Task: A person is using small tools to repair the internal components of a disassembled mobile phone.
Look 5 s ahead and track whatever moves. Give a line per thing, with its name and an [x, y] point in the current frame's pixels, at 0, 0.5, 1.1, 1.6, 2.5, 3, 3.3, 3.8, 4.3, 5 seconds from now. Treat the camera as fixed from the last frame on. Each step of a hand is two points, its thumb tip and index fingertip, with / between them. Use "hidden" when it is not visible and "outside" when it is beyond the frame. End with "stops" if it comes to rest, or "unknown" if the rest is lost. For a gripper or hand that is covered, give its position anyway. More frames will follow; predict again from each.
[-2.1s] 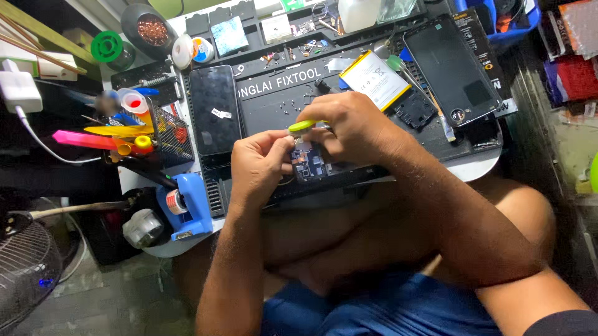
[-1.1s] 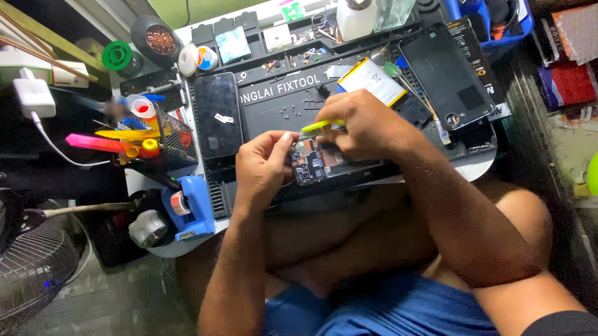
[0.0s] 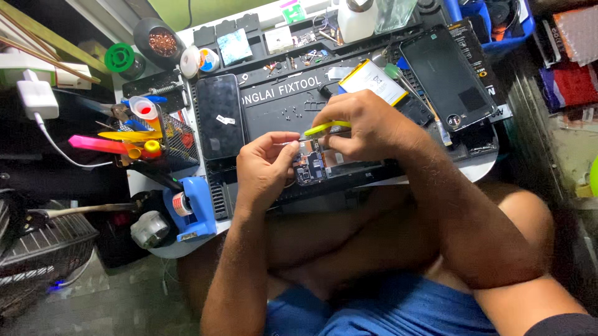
yellow-green handled precision tool: [323, 127] [315, 130] [311, 130] [312, 133] [316, 135] [317, 135] [317, 135] [317, 134] [317, 134] [316, 127]
right hand: [319, 139]/[316, 134] [310, 140]/[304, 135] [306, 135]/[303, 134] [311, 137]/[304, 136] [313, 141]/[305, 133] [315, 142]/[305, 131] [315, 142]/[305, 131] [316, 141]/[306, 132] [314, 140]/[306, 131] [313, 136]/[307, 131]

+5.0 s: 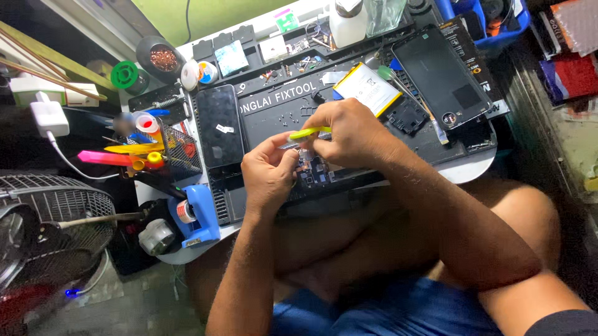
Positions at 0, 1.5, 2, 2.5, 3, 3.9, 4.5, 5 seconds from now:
right hand: [307, 141]/[301, 136] [295, 148]/[297, 133] [309, 141]/[307, 133] [316, 146]/[310, 140] [312, 144]/[312, 146] [309, 147]/[308, 143] [310, 147]/[304, 143] [310, 149]/[302, 142]

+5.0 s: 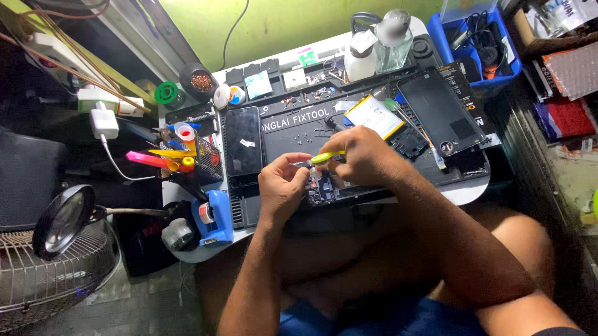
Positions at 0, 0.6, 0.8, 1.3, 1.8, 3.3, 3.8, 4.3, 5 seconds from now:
left hand: [308, 172]/[311, 158] [309, 173]/[314, 159] [309, 172]/[313, 160] [309, 171]/[313, 159] [310, 171]/[315, 161] [292, 173]/[304, 160] [300, 173]/[307, 158] stops

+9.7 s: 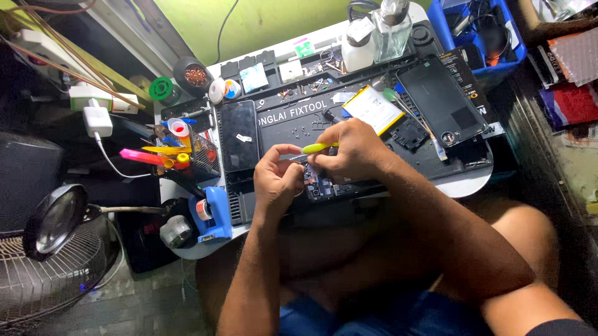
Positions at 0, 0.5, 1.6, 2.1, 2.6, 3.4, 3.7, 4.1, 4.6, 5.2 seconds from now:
yellow-green handled precision tool: [318, 147] [318, 148] [320, 152] [320, 151] [320, 151] [320, 151] [320, 150] [316, 150] [322, 151] [327, 164]
right hand: [317, 156]/[313, 156] [314, 157]/[312, 155] [319, 157]/[310, 155] [319, 158]/[310, 156] [317, 160]/[309, 155] [318, 160]/[310, 154] [317, 159]/[309, 154] [319, 152]/[314, 157] [324, 156]/[316, 152] [326, 165]/[326, 157]

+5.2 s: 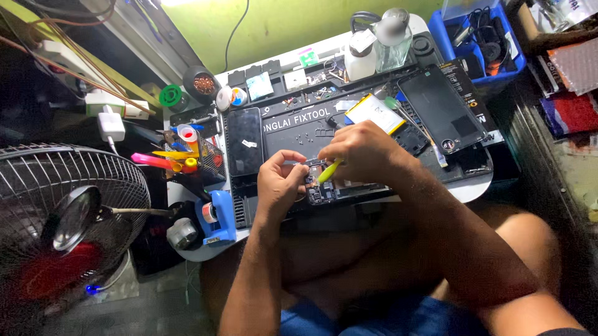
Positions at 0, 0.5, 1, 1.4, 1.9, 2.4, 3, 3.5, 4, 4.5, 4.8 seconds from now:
yellow-green handled precision tool: [330, 170] [341, 165] [341, 163] [334, 165] [318, 167] [328, 139] [384, 141] [382, 148] stops
right hand: [328, 172]/[328, 163] [341, 168]/[332, 162] [338, 166]/[325, 160] [329, 167]/[318, 162] [317, 171]/[312, 170] [325, 150]/[322, 146] [316, 169]/[313, 164] [313, 174]/[311, 170] [315, 174]/[312, 170] stops

